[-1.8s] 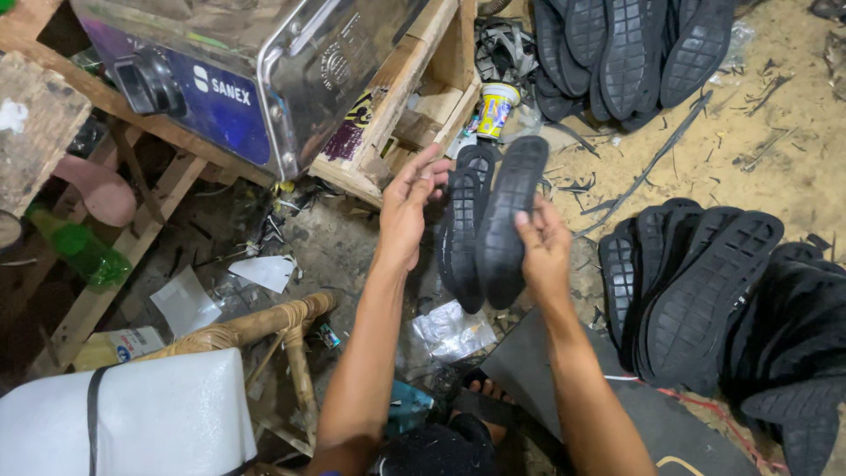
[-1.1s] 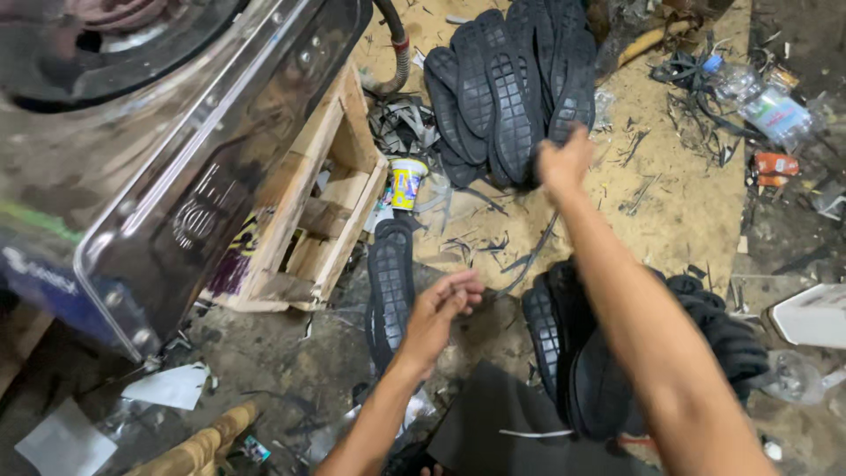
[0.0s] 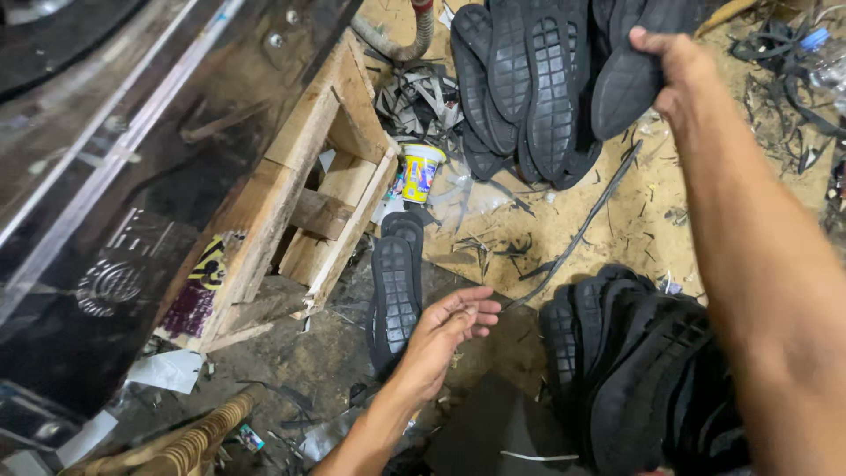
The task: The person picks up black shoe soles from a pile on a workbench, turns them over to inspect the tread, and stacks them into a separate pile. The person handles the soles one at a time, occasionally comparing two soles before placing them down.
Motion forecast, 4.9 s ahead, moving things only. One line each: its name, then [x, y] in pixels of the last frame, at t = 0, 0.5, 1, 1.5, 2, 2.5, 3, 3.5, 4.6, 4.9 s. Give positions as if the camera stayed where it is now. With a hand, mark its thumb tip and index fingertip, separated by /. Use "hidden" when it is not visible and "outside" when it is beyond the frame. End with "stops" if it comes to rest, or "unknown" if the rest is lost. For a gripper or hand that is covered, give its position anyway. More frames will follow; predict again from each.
bunch of black shoe soles: [637, 63] [541, 262] [402, 310] [413, 332] [420, 343] [417, 354] [377, 331] [409, 311] [407, 321] [367, 327]
black shoe sole: hidden hidden [450, 377] [449, 380] [517, 342] hidden hidden hidden hidden hidden
black shoe sole: hidden hidden hidden hidden [432, 351] [536, 325] hidden hidden hidden hidden
black shoe sole: hidden hidden hidden hidden hidden hidden hidden hidden [426, 324] [475, 311]
left hand: [473, 309]/[491, 292] [413, 282]/[475, 257] [376, 322]/[416, 296] [407, 305]/[444, 296] [402, 329]/[455, 311] [410, 365]/[444, 324] [370, 363]/[395, 312] [392, 318]/[419, 300] [404, 361]/[414, 315] [324, 326]/[388, 323]
right hand: [630, 27]/[628, 19] [563, 312]/[566, 275] outside/[474, 433] [519, 388]/[499, 374] [549, 346]/[543, 320] [563, 334]/[560, 305] [458, 286]/[446, 264] [446, 373]/[453, 328] [451, 349]/[454, 316] [482, 310]/[499, 265]

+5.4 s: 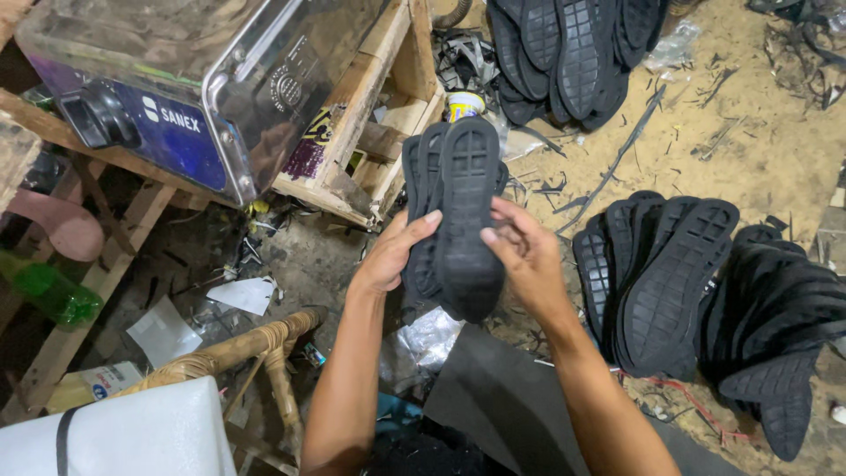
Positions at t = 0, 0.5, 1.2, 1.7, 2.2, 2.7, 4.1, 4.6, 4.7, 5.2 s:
bunch of black shoe soles: [443, 214] [426, 202] [435, 212] [460, 222] [439, 229] [463, 234] [464, 211] stops
black shoe sole: hidden [430, 202] [530, 225] [537, 222] stops
small bunch of black shoe soles: hidden hidden hidden hidden hidden hidden [582, 41] [582, 41] [582, 41] [581, 13]
left hand: [431, 215]/[450, 206] [399, 203]/[438, 203] [406, 194]/[456, 186] [438, 213]/[474, 221] [416, 205]/[412, 188] [464, 230]/[469, 213] [425, 206]/[427, 184] [480, 209]/[485, 190] [497, 211]/[504, 193] [511, 225]/[521, 211]
right hand: [487, 236]/[493, 203] [489, 226]/[493, 200] [533, 230]/[529, 213] [497, 246]/[499, 215] [481, 252]/[479, 224] [485, 247]/[473, 228] [519, 241]/[520, 214] [546, 129]/[572, 99] [560, 97]/[602, 61] [542, 74]/[606, 36]

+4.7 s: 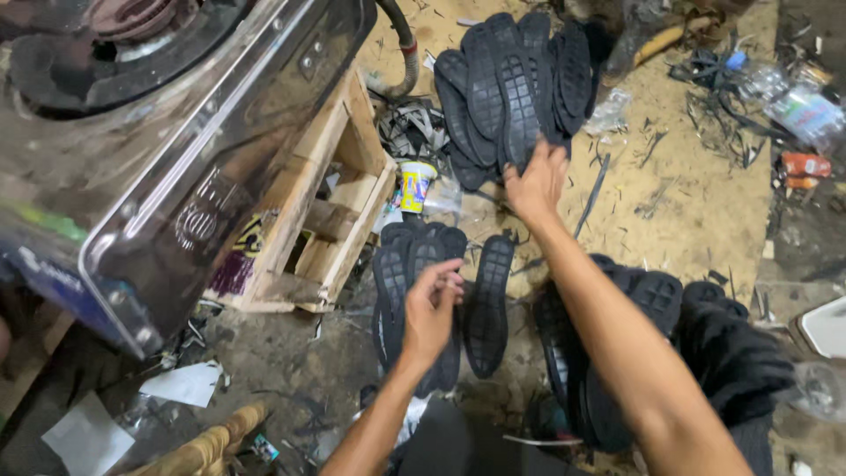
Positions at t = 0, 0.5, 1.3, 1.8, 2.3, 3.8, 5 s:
small bunch of black shoe soles: [520, 106] [519, 94] [443, 316] [440, 332] [445, 347] [652, 410] [630, 362]
black shoe sole: hidden hidden hidden [444, 317] [449, 331] [760, 447] [775, 444]
left hand: [452, 283]/[459, 264] [467, 296]/[476, 281] [435, 290]/[462, 270] [412, 293]/[418, 256] [425, 301]/[430, 258] [633, 384]/[636, 353] [584, 377]/[604, 358]
right hand: [508, 164]/[544, 132] [489, 140]/[545, 107] [458, 329]/[479, 294] [474, 341]/[471, 316] [469, 360]/[471, 317] [777, 460]/[814, 450] [794, 452]/outside

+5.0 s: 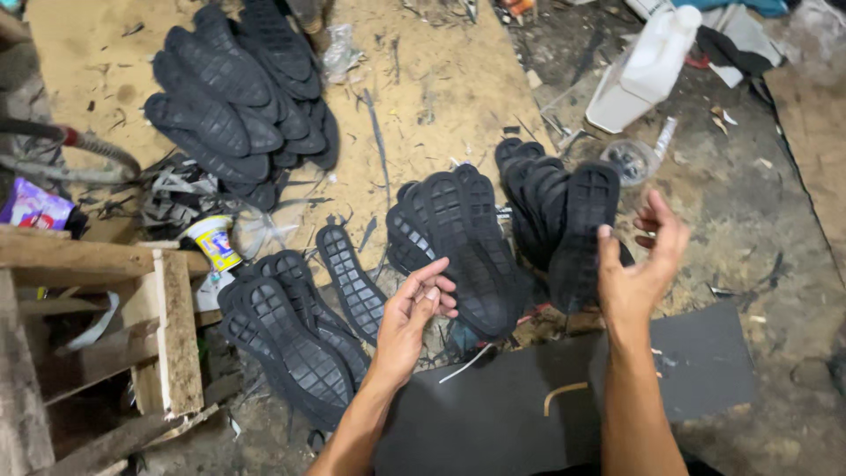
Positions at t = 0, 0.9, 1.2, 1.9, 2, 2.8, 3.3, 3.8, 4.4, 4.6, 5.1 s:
large bunch of black shoe soles: [227, 90] [244, 110] [250, 116] [238, 115] [237, 121] [290, 281] [299, 318] [298, 326] [266, 348] [261, 349] [258, 348]
black shoe sole: hidden hidden hidden hidden hidden [238, 276] [254, 323] [263, 375] [325, 300] [322, 294] [323, 286]
left hand: [436, 291]/[445, 263] [206, 115]/[157, 110] [212, 100]/[155, 100] [202, 129]/[202, 110] [200, 134]/[198, 113] [220, 346]/[251, 292] [265, 358]/[286, 315] [246, 365]/[272, 328] [201, 407]/[208, 374] [194, 410]/[198, 378] [187, 414]/[192, 384]

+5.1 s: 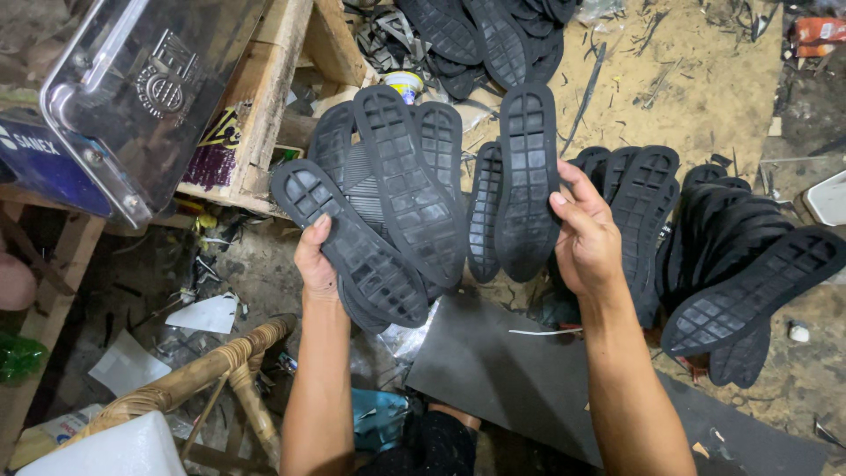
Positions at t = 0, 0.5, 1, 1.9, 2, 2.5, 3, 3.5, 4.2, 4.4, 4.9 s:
large bunch of black shoe soles: [383, 212] [392, 214] [383, 207] [596, 252] [609, 256] [617, 257] [609, 241] [584, 234] [533, 209] [502, 195] [493, 194]
black shoe sole: [527, 182] [523, 185] [599, 180] outside outside outside outside outside outside outside hidden
black shoe sole: [410, 185] [427, 191] [410, 185] [619, 262] [640, 265] [663, 266] [662, 250] [701, 249] [785, 228] [755, 229] [811, 317]
black shoe sole: hidden hidden hidden hidden hidden hidden hidden hidden [597, 223] [563, 204] [557, 205]
black shoe sole: [352, 245] [364, 245] [345, 246] [536, 261] [553, 262] [565, 269] [565, 259] [549, 254] [492, 231] [463, 221] [455, 225]
black shoe sole with ribbed back: hidden hidden hidden hidden hidden hidden hidden hidden [541, 179] [505, 157] [494, 169]
left hand: [323, 221]/[336, 202] [351, 240]/[370, 208] [328, 242]/[345, 207] [517, 251]/[549, 243] [537, 253]/[567, 252] [553, 257]/[573, 265] [555, 259]/[589, 255] [540, 255]/[575, 253] [477, 219]/[499, 217] [446, 209]/[460, 202] [448, 215]/[467, 199]
right hand: [557, 198]/[551, 164] [558, 204]/[550, 172] [628, 195]/[629, 159] [776, 348]/[815, 338] [746, 331]/[789, 320] [763, 328]/[824, 323] [722, 283]/[813, 243] [674, 269]/[761, 216] [755, 266]/[835, 224] [732, 268]/[808, 225] [817, 335]/outside

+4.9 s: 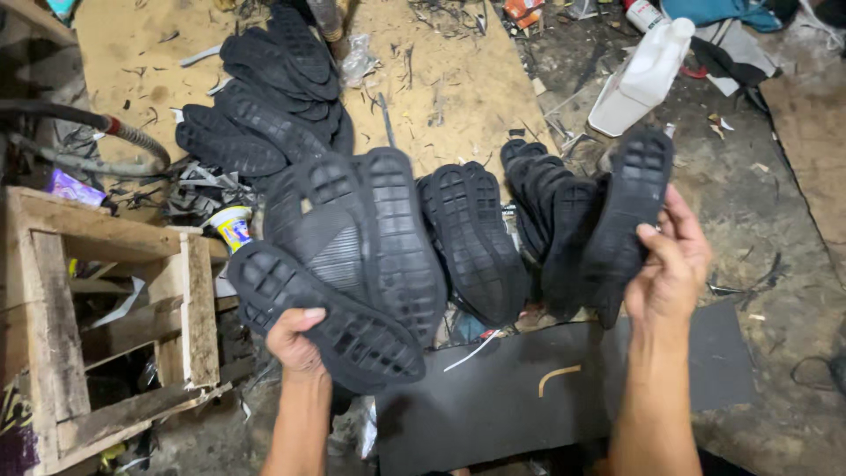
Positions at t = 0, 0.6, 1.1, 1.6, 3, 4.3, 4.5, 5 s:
large bunch of black shoe soles: [344, 268] [429, 250] [413, 256] [318, 273] [307, 273] [262, 296] [278, 288] [260, 300]
black shoe sole: [625, 222] [621, 246] stops
black shoe sole: [402, 245] [490, 235] [497, 240] [499, 227] hidden hidden hidden hidden
black shoe sole: [326, 315] [400, 286] [393, 294] [303, 311] [283, 323] hidden hidden hidden
black shoe sole with ribbed back: [330, 249] [431, 231] [425, 243] [319, 244] [323, 253] [291, 318] [293, 315] [342, 296]
left hand: [315, 311]/[324, 287] [387, 295]/[408, 275] [386, 304]/[406, 288] [279, 306]/[287, 278] [224, 332]/[270, 276] [227, 343]/[261, 299] [254, 337]/[280, 296] [233, 346]/[256, 305]
right hand: [636, 235]/[658, 191] [533, 245]/[536, 216] [509, 260]/[522, 237] [514, 234]/[518, 208] [296, 363]/[295, 307] [329, 301]/[329, 280] [290, 381]/[289, 293] [371, 314]/[328, 268]

